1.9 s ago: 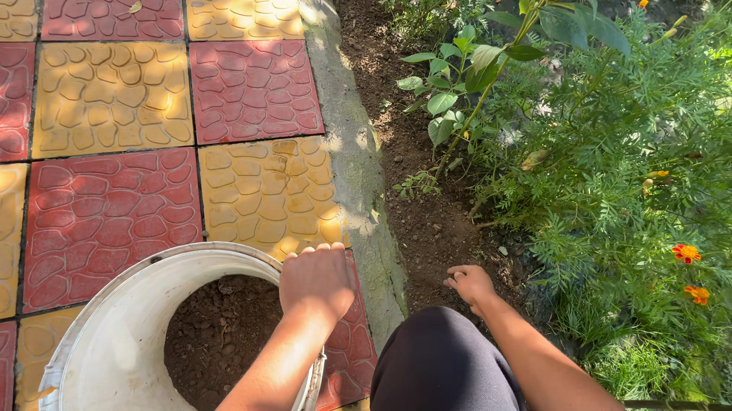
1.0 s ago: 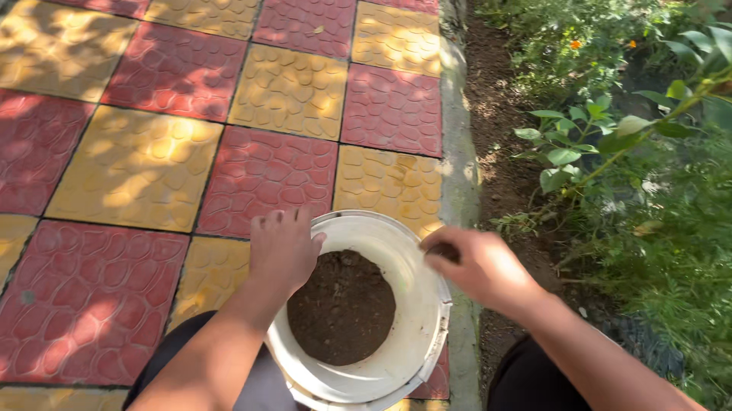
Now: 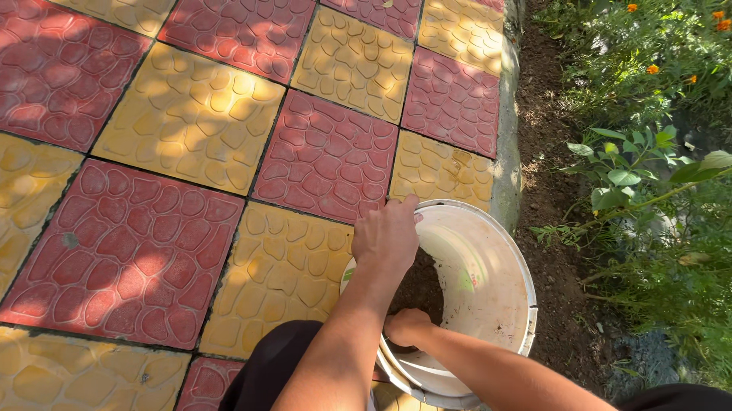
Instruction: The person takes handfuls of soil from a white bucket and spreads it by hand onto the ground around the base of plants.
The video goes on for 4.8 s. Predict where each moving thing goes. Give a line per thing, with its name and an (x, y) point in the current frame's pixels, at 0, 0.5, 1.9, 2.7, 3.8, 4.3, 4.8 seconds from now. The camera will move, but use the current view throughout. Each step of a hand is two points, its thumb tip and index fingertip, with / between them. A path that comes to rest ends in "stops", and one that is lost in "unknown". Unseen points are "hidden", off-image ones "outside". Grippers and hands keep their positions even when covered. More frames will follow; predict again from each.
white plastic bucket: (440, 303) (445, 297) (481, 77) (515, 71) stops
handful of soil: hidden hidden (549, 83) (581, 276) (548, 267) (550, 276) hidden
left hand: (415, 215)/(411, 213) (416, 213)/(407, 214) (491, 43)/(485, 39) (533, 176)/(519, 178) (525, 191)/(519, 187) (531, 191)/(526, 188) (545, 174)/(541, 166)
right hand: (394, 327)/(389, 331) (387, 336)/(387, 347) (551, 63)/(544, 72) (581, 249)/(576, 266) (542, 260)/(540, 262) (549, 271)/(542, 274) (563, 255)/(567, 265)

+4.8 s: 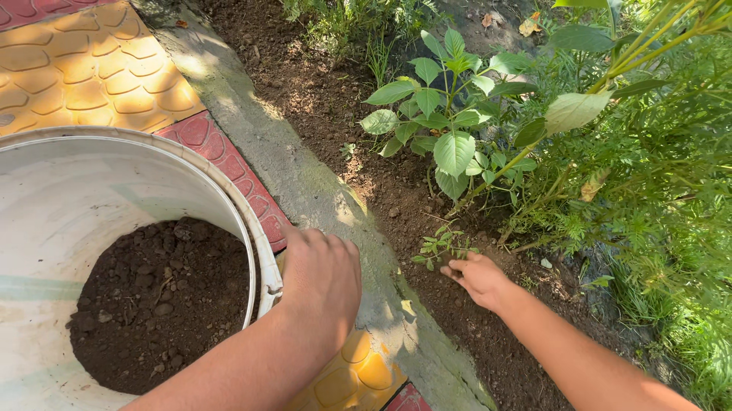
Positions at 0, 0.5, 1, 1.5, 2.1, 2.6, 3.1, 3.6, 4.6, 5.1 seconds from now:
white plastic bucket: (120, 274) (120, 274) (120, 274) (120, 274) (120, 274) (120, 274) (138, 282) (152, 281) (187, 250) (186, 235)
left hand: (347, 275)/(334, 252) (334, 271)/(332, 264) (336, 292)/(338, 266) (331, 311)/(342, 267) (373, 233)/(372, 224) outside outside/(19, 182) outside/(25, 194) (47, 213)/(39, 207) (43, 204)/(34, 200)
right hand: (451, 266)/(462, 257) (476, 259)/(471, 253) (468, 267)/(464, 264) (437, 258)/(435, 251) (439, 241)/(444, 224) (195, 292)/(194, 260) (158, 300)/(183, 310) (155, 368)/(169, 361) (269, 306)/(284, 270) (199, 307)/(241, 278)

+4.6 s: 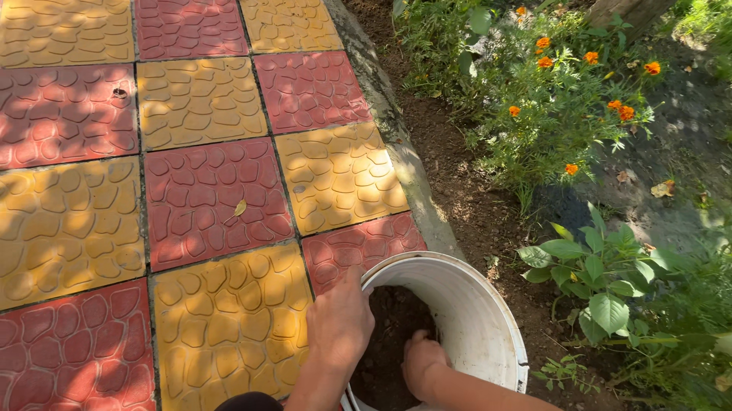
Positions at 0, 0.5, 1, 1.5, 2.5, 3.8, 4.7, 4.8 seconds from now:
white plastic bucket: (429, 340) (430, 331) (430, 331) (426, 340) (398, 315) (369, 258) (352, 266) (352, 266)
handful of soil: hidden hidden hidden hidden (430, 313) (552, 369) (546, 371) (541, 366)
left hand: (365, 294)/(358, 288) (363, 288)/(357, 283) (355, 290)/(358, 283) (359, 286)/(358, 279) (354, 250)/(346, 244) (508, 248)/(502, 266) (488, 236)/(490, 231) (486, 237)/(488, 231)
right hand: (405, 370)/(417, 344) (372, 357)/(391, 341) (358, 366)/(373, 376) (357, 372)/(369, 366) (416, 290)/(404, 300) (551, 346)/(560, 356) (543, 358)/(539, 377) (539, 352)/(536, 372)

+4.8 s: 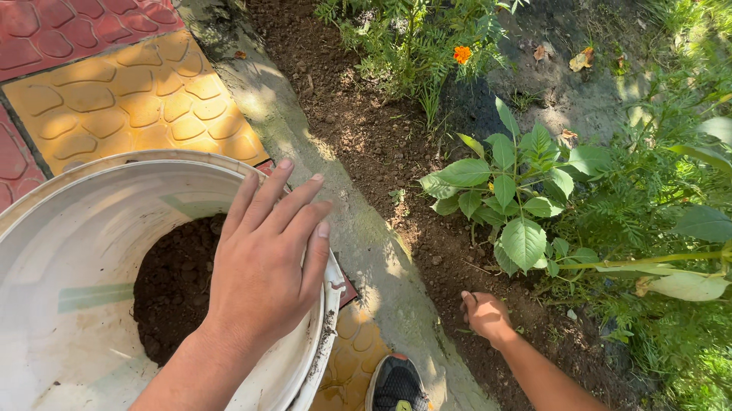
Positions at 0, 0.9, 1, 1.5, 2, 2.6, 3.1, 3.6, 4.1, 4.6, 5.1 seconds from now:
white plastic bucket: (158, 295) (158, 295) (158, 295) (158, 295) (158, 295) (158, 295) (158, 295) (158, 295) (158, 295) (158, 295) (202, 299)
handful of soil: (468, 305) (456, 266) (457, 279) (457, 260) (440, 238) (437, 225) (433, 234) (425, 263) hidden hidden hidden
left hand: (323, 226)/(333, 208) (325, 238)/(330, 214) (325, 239)/(330, 216) (323, 240)/(332, 218) (322, 241)/(332, 217) (320, 239)/(332, 219) (319, 241)/(331, 222) (320, 240)/(332, 220) (323, 237)/(333, 215) (217, 218)/(206, 157) (41, 246)/(34, 194)
right hand: (464, 291)/(463, 313) (454, 253)/(446, 252) (455, 268)/(449, 264) (455, 251)/(451, 251) (439, 234)/(432, 234) (444, 215)/(432, 214) (435, 222)/(425, 217) (433, 242)/(421, 261) (517, 148)/(487, 170) (436, 261)/(429, 263) (265, 283)/(256, 253)

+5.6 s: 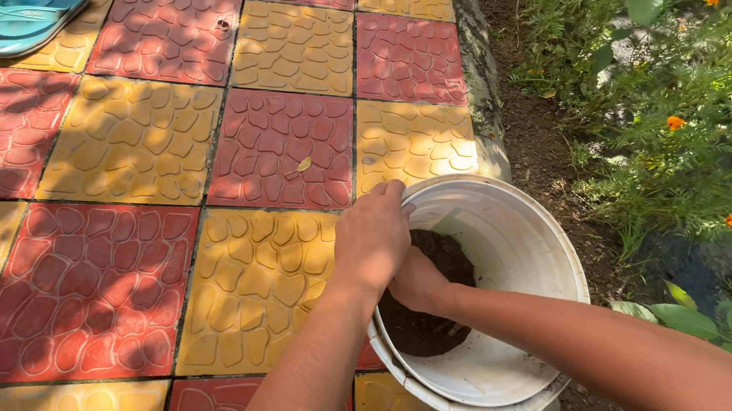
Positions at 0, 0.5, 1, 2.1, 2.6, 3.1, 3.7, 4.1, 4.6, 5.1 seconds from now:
white plastic bucket: (471, 292) (475, 277) (469, 267) (459, 262) (406, 226) (404, 217) (413, 214) (414, 213) (422, 211) (420, 214)
handful of soil: hidden hidden hidden (660, 241) (588, 290) (596, 346) (587, 329) (584, 291) (580, 310) hidden
left hand: (408, 213)/(399, 204) (392, 209)/(399, 200) (380, 219)/(391, 200) (565, 212)/(531, 214) (503, 185)/(480, 182) (537, 223)/(519, 224) (536, 222)/(519, 224) (546, 221)/(532, 225) (552, 203)/(538, 203) (558, 210)/(542, 211)
right hand: (383, 291)/(396, 301) (391, 330)/(402, 336) (401, 348)/(408, 354) (656, 218)/(644, 228) (589, 275)/(582, 280) (586, 333)/(600, 346) (584, 329)/(582, 323) (581, 292)/(580, 289) (582, 309)/(579, 307) (584, 257)/(576, 255)

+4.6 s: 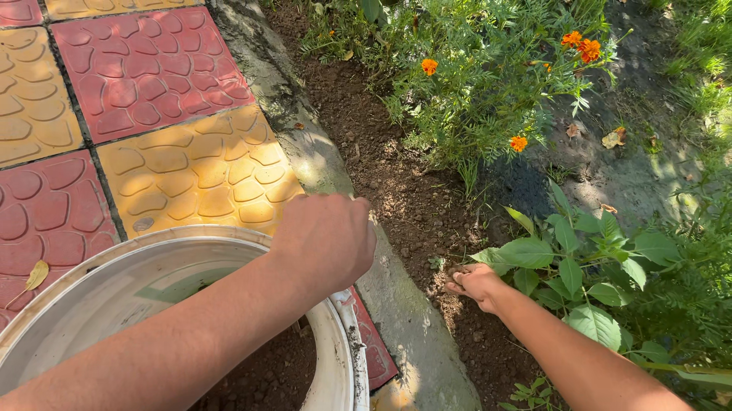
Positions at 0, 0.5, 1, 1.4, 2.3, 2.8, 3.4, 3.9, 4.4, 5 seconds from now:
white plastic bucket: (177, 348) (179, 351) (177, 350) (174, 350) (171, 351) (204, 354) (236, 352) (242, 338) (239, 350) (240, 349)
small wooden stick: (337, 358) (337, 358) (337, 358) (337, 358) (337, 358) (337, 358) hidden hidden (392, 233) hidden
left hand: (356, 233)/(348, 231) (365, 238)/(355, 239) (363, 236)/(352, 237) (363, 235)/(351, 238) (357, 239)/(347, 238) (313, 207)/(299, 228) (267, 236)/(228, 210) (266, 223)/(234, 206) (258, 237)/(233, 217) (247, 229)/(234, 211)
right hand: (456, 274)/(455, 269) (436, 231)/(430, 229) (439, 238)/(434, 236) (443, 221)/(447, 225) (431, 230)/(430, 215) (424, 217)/(418, 208) (310, 345)/(309, 337) (312, 315)/(292, 296) (374, 264)/(352, 260) (293, 363)/(294, 363)

